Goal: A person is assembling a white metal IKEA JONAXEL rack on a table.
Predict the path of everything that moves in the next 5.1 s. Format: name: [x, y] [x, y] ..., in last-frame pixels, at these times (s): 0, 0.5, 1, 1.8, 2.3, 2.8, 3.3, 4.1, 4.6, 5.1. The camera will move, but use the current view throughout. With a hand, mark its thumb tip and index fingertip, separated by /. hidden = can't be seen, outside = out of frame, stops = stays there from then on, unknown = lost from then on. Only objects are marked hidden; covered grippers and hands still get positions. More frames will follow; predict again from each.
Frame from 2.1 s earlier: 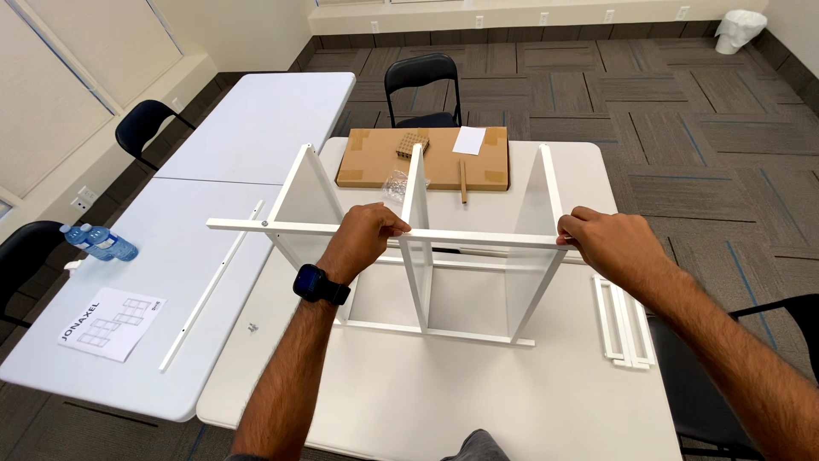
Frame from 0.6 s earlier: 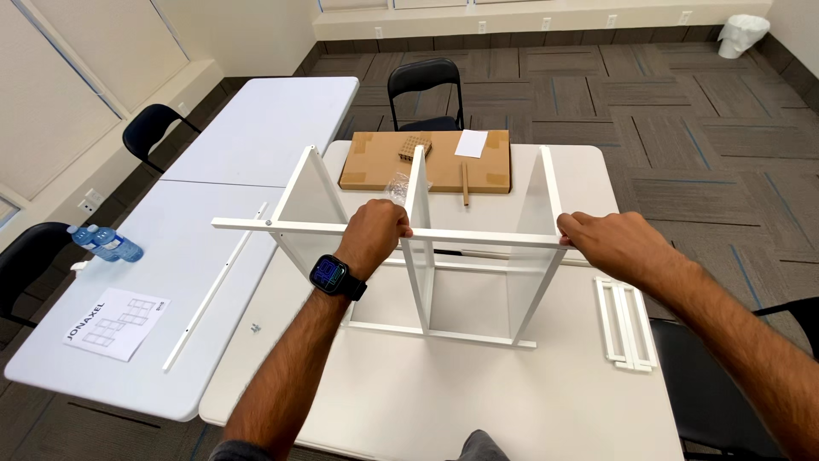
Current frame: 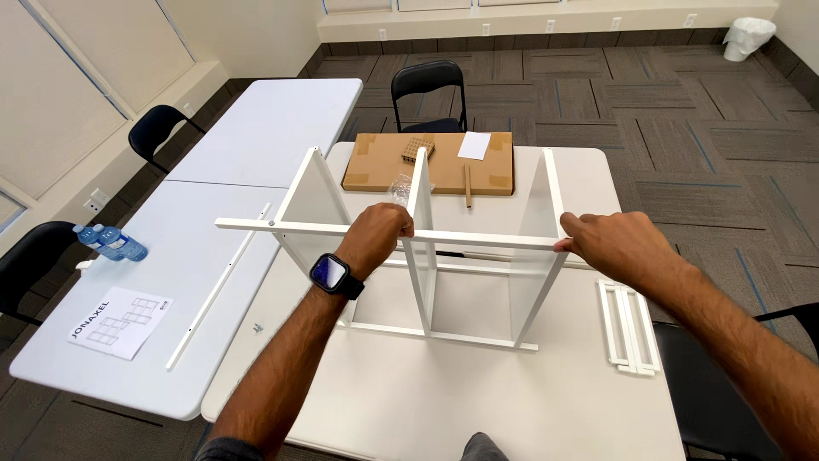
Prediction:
left hand: [400, 232]/[406, 235] [409, 236]/[409, 235] [401, 234]/[397, 239] [424, 214]/[403, 195] [418, 204]/[410, 205] [420, 203]/[409, 203] [421, 203]/[415, 208] [423, 203]/[420, 206] [426, 202]/[421, 212] [419, 198]/[412, 207]
right hand: [559, 244]/[579, 237] [565, 243]/[582, 247] [582, 248]/[578, 240] [557, 194]/[579, 203] [549, 205]/[567, 178] [551, 201]/[567, 174] [550, 181]/[561, 154] [555, 179]/[564, 155] [555, 171]/[570, 161] [579, 240]/[574, 238]

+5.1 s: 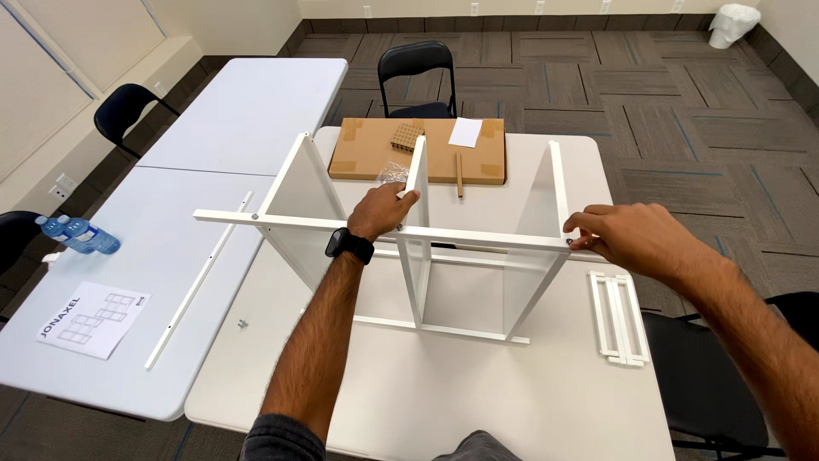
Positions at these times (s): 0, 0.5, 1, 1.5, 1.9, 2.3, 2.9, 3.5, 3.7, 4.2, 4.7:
left hand: [413, 191]/[405, 200] [408, 217]/[392, 223] [401, 225]/[399, 220] [396, 226]/[394, 234] [378, 224]/[400, 231] [384, 221]/[390, 231] [401, 229]/[398, 221] [398, 228]/[398, 224] [398, 229]/[393, 223] [392, 230]/[394, 221] [384, 239]/[368, 233]
right hand: [583, 238]/[577, 235] [599, 237]/[576, 235] [574, 241]/[581, 243] [586, 242]/[583, 238] [576, 243]/[585, 241] [569, 244]/[584, 241] [572, 243]/[583, 248] [587, 249]/[577, 244] [583, 247]/[577, 244] [570, 241]/[584, 243] [583, 244]/[575, 240]

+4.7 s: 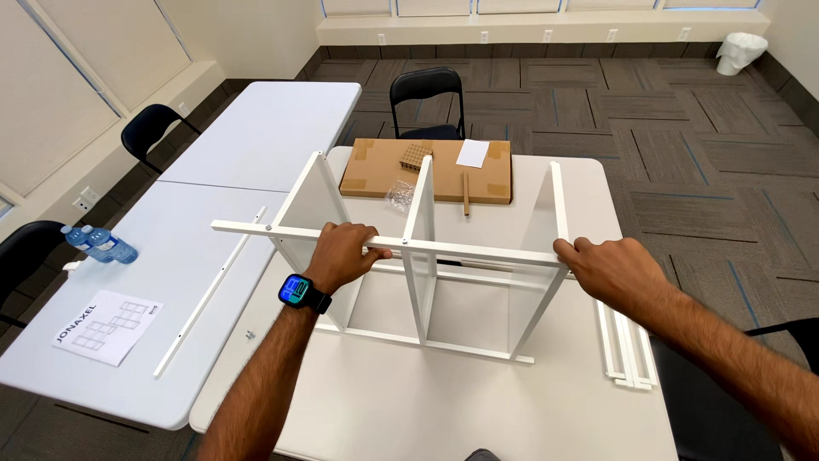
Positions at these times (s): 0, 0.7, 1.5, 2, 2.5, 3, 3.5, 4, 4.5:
small metal Allen key: hidden [574, 259] [413, 231] [408, 233] [415, 229] [423, 224] [408, 230] [396, 229] [402, 225]
left hand: [390, 252]/[374, 246] [400, 251]/[378, 246] [400, 249]/[375, 251] [393, 250]/[373, 251] [414, 241]/[410, 237] [406, 241]/[399, 228] [409, 237]/[408, 237] [407, 238]/[406, 242] [407, 239]/[408, 245]
right hand: [583, 260]/[575, 256] [561, 258]/[580, 261] [422, 233]/[427, 235] [415, 237]/[416, 236] [417, 243]/[408, 239] [404, 232]/[406, 227] [409, 227]/[400, 215] [401, 227]/[394, 210] [390, 221]/[379, 213]

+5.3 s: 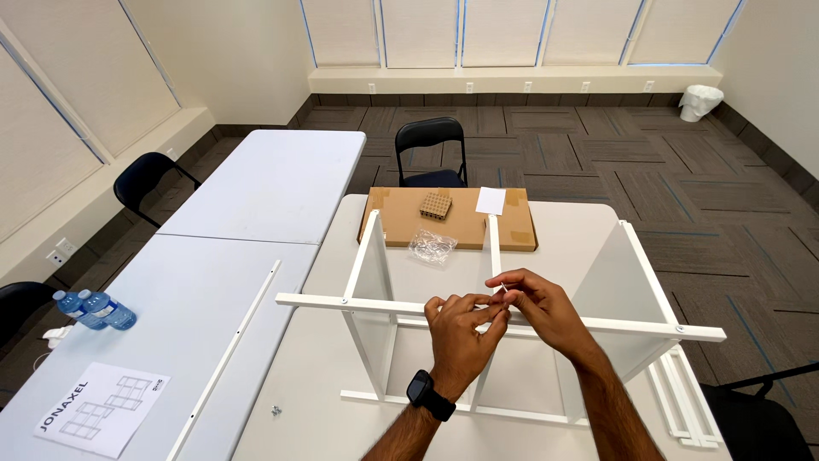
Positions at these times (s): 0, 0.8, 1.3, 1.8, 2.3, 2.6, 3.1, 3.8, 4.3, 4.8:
small metal Allen key: [504, 289] [506, 301] [505, 300] [504, 300] [507, 307] [505, 303] [507, 295] [505, 299] stops
right hand: [507, 289]/[492, 286] [516, 304]/[512, 291] [504, 301]/[499, 294] [493, 278]/[494, 280] [502, 297]/[507, 297] [507, 299]/[503, 288] [489, 280]/[495, 279] [501, 288]/[509, 287] [512, 301]/[511, 294] [488, 308]/[483, 294]

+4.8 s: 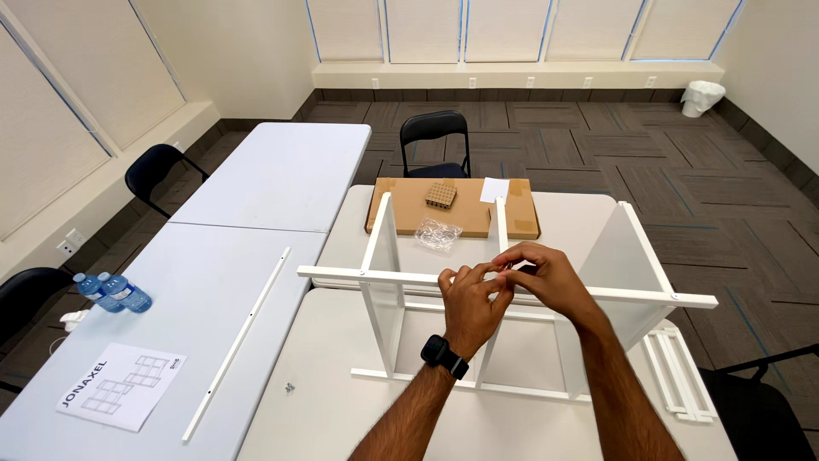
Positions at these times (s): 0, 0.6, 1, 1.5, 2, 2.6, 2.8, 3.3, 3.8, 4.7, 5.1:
right hand: [497, 277]/[493, 265] [503, 262]/[501, 250] [505, 265]/[521, 266] [520, 263]/[518, 280] [500, 261]/[500, 255] [511, 261]/[511, 260] [510, 266]/[518, 269] [516, 266]/[518, 268] [507, 275]/[504, 266] [497, 276]/[507, 270] [494, 271]/[506, 270]

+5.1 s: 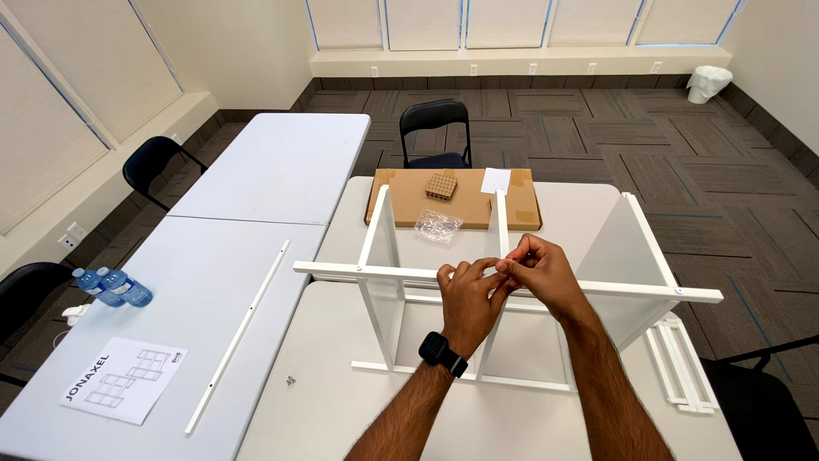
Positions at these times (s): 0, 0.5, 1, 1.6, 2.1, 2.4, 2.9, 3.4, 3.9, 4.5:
small metal Allen key: [505, 268] [510, 267] [572, 259] [682, 273] [679, 273] [678, 274] [681, 276] [683, 273] [683, 272] [675, 276]
left hand: [511, 280]/[509, 281] [513, 274]/[516, 273] [568, 268]/[574, 265] [681, 282]/[680, 282] [671, 280]/[676, 278] [682, 290]/[682, 282] [686, 288]/[678, 283] stops
right hand: [494, 265]/[506, 264] [505, 256]/[505, 259] [569, 243]/[567, 244] [683, 258]/[684, 262] [679, 259]/[679, 262] [679, 261]/[679, 264] [676, 257]/[682, 259] [693, 263]/[692, 268] [692, 271]/[680, 260] [668, 260]/[667, 254]

